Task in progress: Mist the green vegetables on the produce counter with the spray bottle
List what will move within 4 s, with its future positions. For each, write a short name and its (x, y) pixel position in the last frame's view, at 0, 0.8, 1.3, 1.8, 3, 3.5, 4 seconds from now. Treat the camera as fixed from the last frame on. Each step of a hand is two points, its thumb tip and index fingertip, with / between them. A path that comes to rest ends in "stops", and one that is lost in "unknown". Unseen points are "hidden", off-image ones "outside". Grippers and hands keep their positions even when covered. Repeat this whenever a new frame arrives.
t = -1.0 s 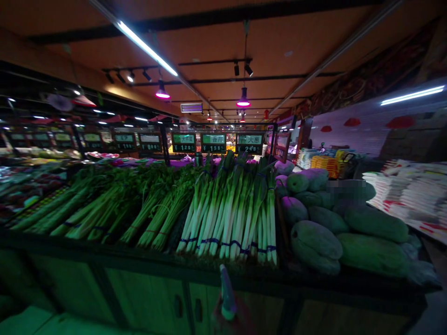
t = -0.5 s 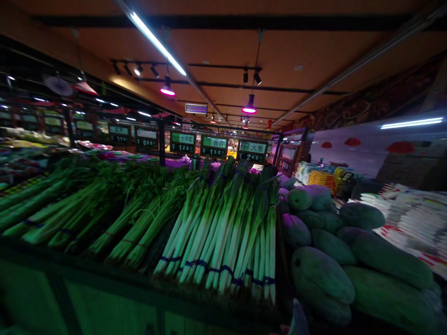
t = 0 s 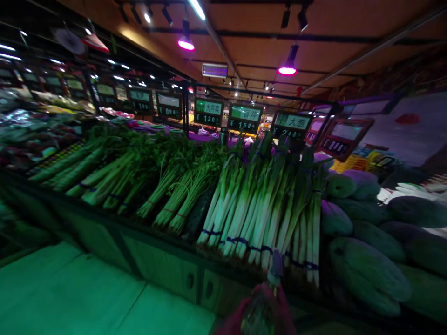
clear spray bottle with purple nozzle: (264, 303) (204, 276) (287, 279) (265, 254) (295, 222) (295, 205) (237, 183)
left hand: (251, 334)/(254, 298) (205, 307)/(200, 276) (291, 310)/(285, 271) (271, 274)/(262, 248) (302, 234)/(291, 223) (305, 215)/(290, 208) (243, 187)/(235, 185)
right hand: (265, 283)/(261, 270) (199, 264)/(203, 251) (291, 257)/(288, 251) (265, 231)/(262, 228) unknown

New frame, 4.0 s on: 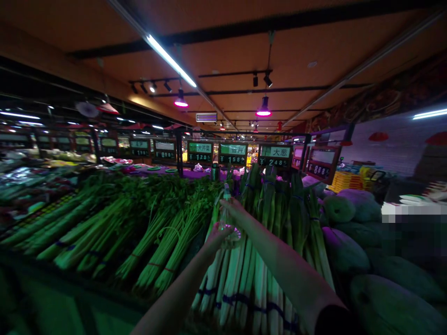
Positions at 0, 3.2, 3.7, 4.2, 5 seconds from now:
clear spray bottle with purple nozzle: (228, 221) outside outside outside outside
right hand: (220, 199)/(220, 203) outside/(207, 333) outside outside outside

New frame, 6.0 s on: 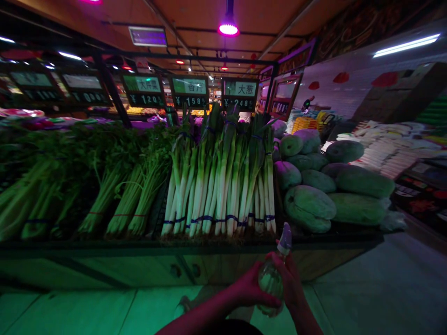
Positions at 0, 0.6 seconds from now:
clear spray bottle with purple nozzle: (274, 274) (235, 258)
left hand: (277, 311)/(271, 267) (242, 288)/(235, 255)
right hand: (274, 253)/(275, 242) (229, 239)/(231, 232)

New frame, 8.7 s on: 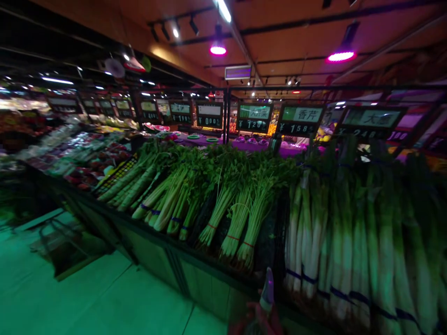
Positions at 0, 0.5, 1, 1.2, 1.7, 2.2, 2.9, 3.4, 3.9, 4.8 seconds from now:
clear spray bottle with purple nozzle: (263, 315) (244, 321) (225, 328) (217, 321) (207, 313) (179, 294) (213, 283) (226, 280) (204, 255) (220, 244)

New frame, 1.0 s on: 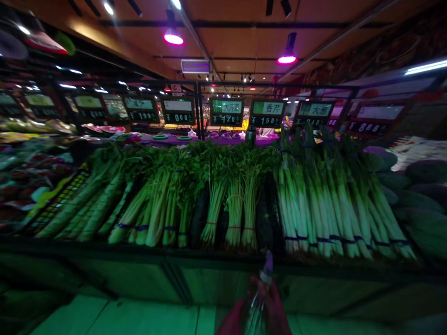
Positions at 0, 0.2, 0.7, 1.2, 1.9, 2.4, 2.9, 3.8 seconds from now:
clear spray bottle with purple nozzle: (258, 303) (252, 300) (239, 299) (207, 296) (239, 270) (249, 262) (222, 248) (237, 233)
left hand: outside/(255, 301) outside/(252, 294) (249, 328)/(240, 291) (216, 309)/(208, 287) (247, 293)/(239, 263) (259, 284)/(250, 256) (231, 264)/(222, 245) (245, 250)/(236, 230)
right hand: (261, 279)/(259, 276) (256, 268)/(253, 266) (238, 263)/(238, 261) (200, 261)/(202, 261) (239, 239)/(238, 238) (253, 232)/(251, 231) (217, 224)/(218, 223) (235, 208)/(237, 208)

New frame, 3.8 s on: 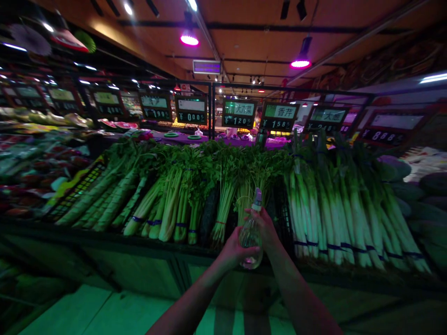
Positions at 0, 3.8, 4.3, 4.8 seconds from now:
clear spray bottle with purple nozzle: (251, 234) hidden (227, 279) (166, 266)

